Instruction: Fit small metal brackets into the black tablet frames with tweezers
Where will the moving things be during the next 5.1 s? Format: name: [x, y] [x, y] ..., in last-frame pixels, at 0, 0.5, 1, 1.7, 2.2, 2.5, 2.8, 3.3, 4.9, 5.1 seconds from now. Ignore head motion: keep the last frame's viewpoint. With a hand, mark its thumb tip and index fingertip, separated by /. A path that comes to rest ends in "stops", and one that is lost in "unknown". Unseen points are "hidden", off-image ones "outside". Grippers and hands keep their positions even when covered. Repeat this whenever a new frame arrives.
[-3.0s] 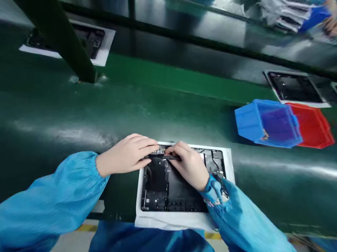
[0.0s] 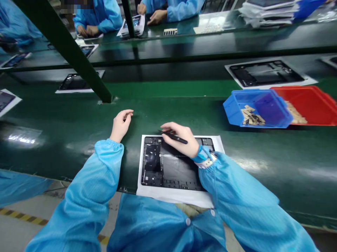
black tweezers: [173, 137] [220, 148] [260, 162] [261, 155] [246, 154] [298, 122] hidden hidden hidden hidden
black tablet frame on white sheet: [179, 164] [180, 169] [183, 164] [159, 77] [151, 76] stops
left hand: [130, 115]/[133, 111] [176, 140]/[173, 140] [175, 149]/[170, 147] [166, 54]/[167, 53] [193, 121]/[189, 117] [200, 137]/[204, 138] [194, 131]/[199, 131] [192, 130]/[199, 129] unknown
right hand: [165, 135]/[162, 128] [206, 142]/[201, 138] [240, 153]/[234, 147] [251, 152]/[243, 148] [236, 149]/[231, 143] [285, 117]/[274, 116] [247, 112]/[256, 113] [246, 115]/[253, 115] unknown

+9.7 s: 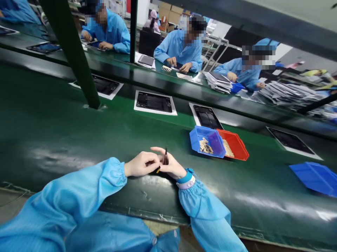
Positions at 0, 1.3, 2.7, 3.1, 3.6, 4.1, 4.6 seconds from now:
black tweezers: [165, 157] [175, 162] [175, 162] [192, 164] [204, 169] [203, 167] [233, 195]
black tablet frame on white sheet: [207, 118] [207, 118] [207, 118] [207, 118] [198, 121] [179, 114] [148, 169]
small metal bracket: [158, 169] [156, 162] [158, 164] [178, 165] [196, 171] [195, 169] [212, 194]
left hand: [158, 164]/[154, 169] [153, 159]/[151, 162] [153, 158]/[151, 161] [148, 133]/[148, 137] [180, 121]/[175, 120] [167, 111]/[165, 111] [142, 178]/[137, 166]
right hand: [158, 169]/[152, 149] [171, 160]/[168, 158] [168, 162]/[165, 160] [189, 161]/[184, 160] [204, 167]/[197, 164] [206, 166]/[198, 163] [232, 194]/[222, 191]

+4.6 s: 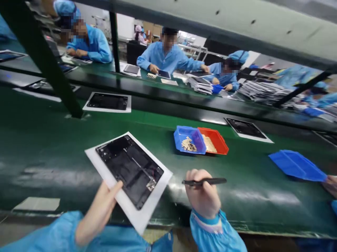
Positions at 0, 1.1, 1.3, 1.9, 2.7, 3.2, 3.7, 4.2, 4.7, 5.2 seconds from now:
black tweezers: [204, 182] [141, 147] [136, 150] [135, 150] [137, 151] [136, 151] [136, 152] [134, 152] [138, 151] [142, 149]
black tablet frame on white sheet: [130, 170] [134, 180] stops
small metal bracket: [186, 184] [128, 152] [123, 156] stops
left hand: [123, 180]/[120, 170] [116, 154]/[116, 155] [113, 154]/[113, 155] [113, 155]/[112, 158] [113, 156]/[112, 158] [113, 156]/[113, 158] [114, 155]/[114, 157] [113, 157]/[120, 155] [113, 157]/[120, 155] [113, 158]/[125, 155]
right hand: [204, 180]/[195, 179] [134, 146]/[132, 147] [129, 148]/[129, 151] [127, 149]/[128, 153] [128, 150]/[129, 154] [127, 150]/[129, 154] [127, 151]/[128, 155] [126, 151]/[127, 155] [129, 151]/[131, 154] [135, 148]/[134, 151]

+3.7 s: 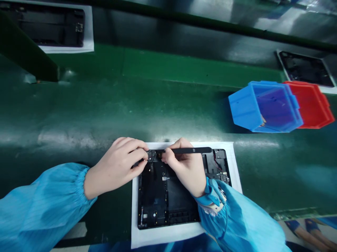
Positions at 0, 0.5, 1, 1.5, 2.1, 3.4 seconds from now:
black tweezers: [185, 150] [183, 153] [190, 151] [207, 152] [159, 183] [173, 217]
left hand: [144, 158]/[144, 159] [143, 160]/[153, 154] [144, 160]/[153, 153] [143, 160]/[160, 151] [135, 163]/[149, 156] [145, 170]/[154, 158]
right hand: [166, 149]/[168, 154] [165, 150]/[168, 155] [171, 148]/[173, 154] [184, 146]/[183, 152] [155, 169]/[158, 170] [161, 184]/[161, 179]

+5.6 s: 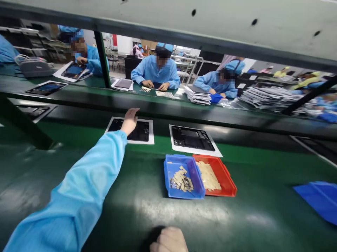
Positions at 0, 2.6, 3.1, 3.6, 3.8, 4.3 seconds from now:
black tweezers: hidden hidden hidden [165, 220] [165, 219] [159, 227]
black tablet frame on white sheet: [130, 130] hidden hidden [102, 127] stops
small metal bracket: hidden hidden hidden [149, 203] [149, 205] [145, 211]

